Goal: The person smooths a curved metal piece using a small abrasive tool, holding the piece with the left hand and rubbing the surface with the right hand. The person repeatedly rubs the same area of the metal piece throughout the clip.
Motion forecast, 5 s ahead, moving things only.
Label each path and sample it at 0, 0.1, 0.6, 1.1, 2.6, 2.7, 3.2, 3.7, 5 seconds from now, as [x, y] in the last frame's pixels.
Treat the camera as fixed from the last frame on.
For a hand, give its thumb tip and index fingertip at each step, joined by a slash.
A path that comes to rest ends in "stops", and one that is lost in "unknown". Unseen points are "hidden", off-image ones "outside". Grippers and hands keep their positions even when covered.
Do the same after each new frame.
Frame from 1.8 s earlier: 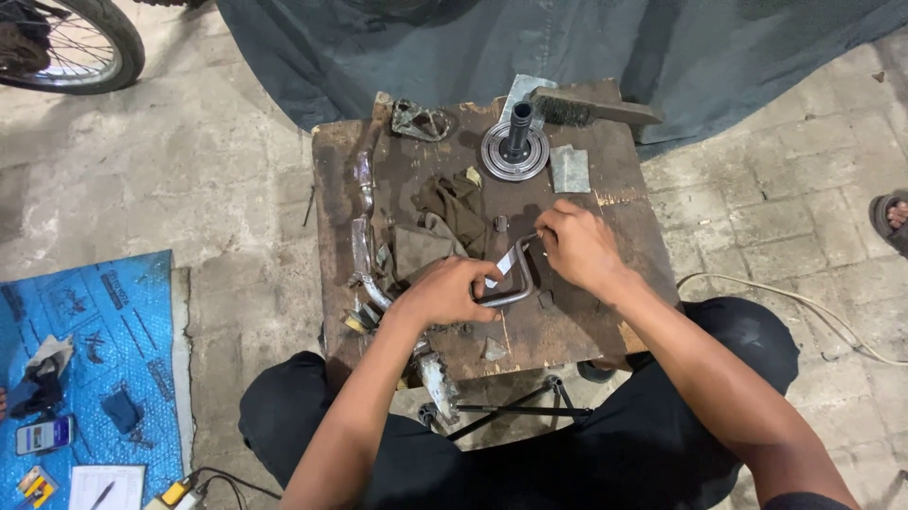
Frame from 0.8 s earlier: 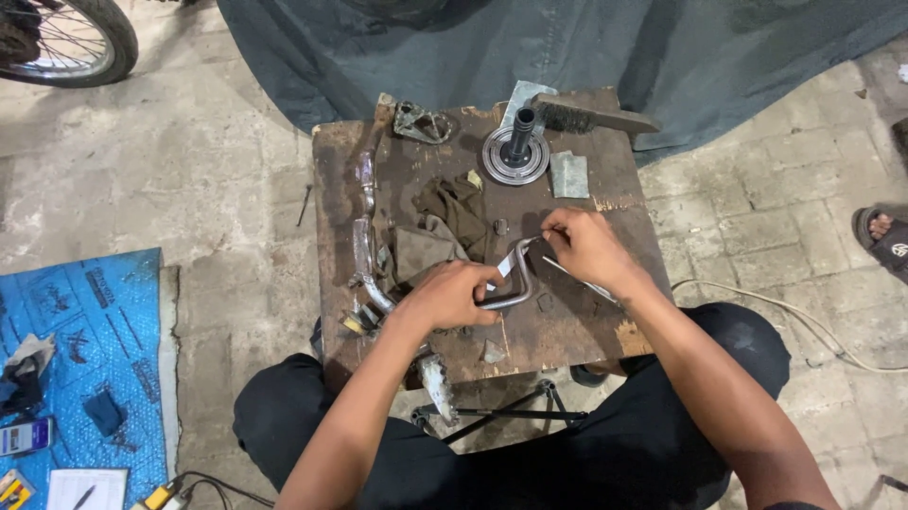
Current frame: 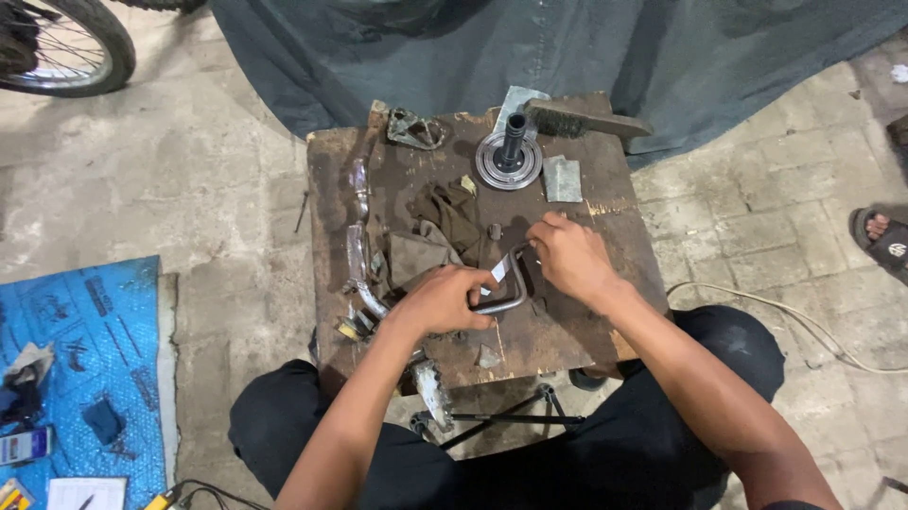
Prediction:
right hand: [536, 243]/[534, 245] [538, 243]/[536, 245] [537, 244]/[533, 244] [534, 246]/[529, 245] [522, 291]/[520, 291] [520, 278]/[518, 277] [531, 298]/[525, 295] [527, 303]/[526, 304] [526, 308]/[526, 307]

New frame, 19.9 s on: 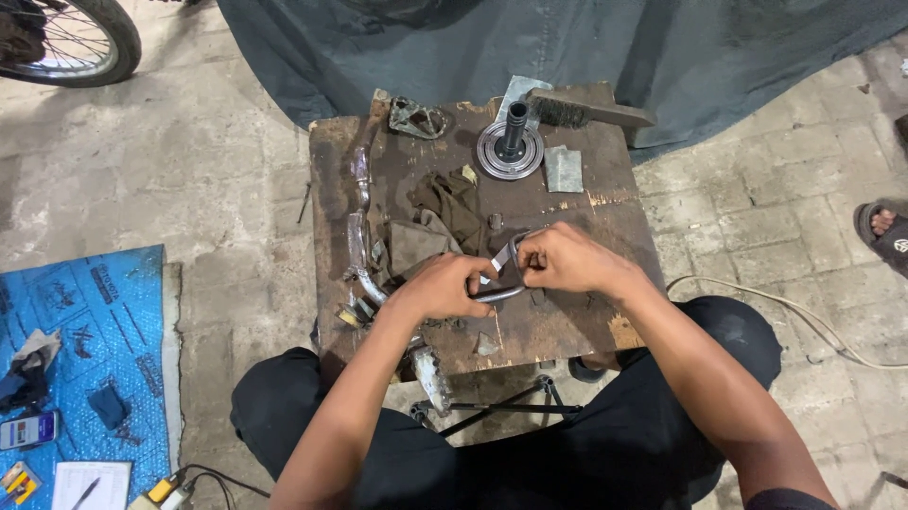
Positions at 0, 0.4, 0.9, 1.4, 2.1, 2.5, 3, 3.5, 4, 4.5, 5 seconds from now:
small abrasive piece: [522, 269] [521, 270] [521, 272] [522, 268] [521, 257] [521, 242] [527, 233] [526, 232] [502, 245] [497, 266] [498, 268]
grey-beige rag: [420, 242] [420, 242] [420, 242] [420, 242] [420, 242] [420, 242] [420, 242] [447, 260] [487, 267] [487, 278] [488, 278]
left hand: [490, 314]/[496, 278] [490, 313]/[496, 280] [490, 313]/[496, 279] [490, 314]/[497, 281] [490, 313]/[497, 281] [489, 315]/[496, 281] [494, 288]/[495, 269] [436, 257]/[440, 239] [484, 256]/[491, 245] [490, 273]/[487, 265] [487, 274]/[485, 270]
right hand: [531, 282]/[529, 277] [531, 283]/[529, 278] [532, 283]/[529, 280] [532, 279]/[528, 277] [527, 267]/[523, 261] [529, 250]/[519, 232] [535, 237]/[526, 224] [536, 234]/[530, 223] [501, 248]/[496, 237] [500, 268]/[495, 266] [502, 273]/[498, 267]

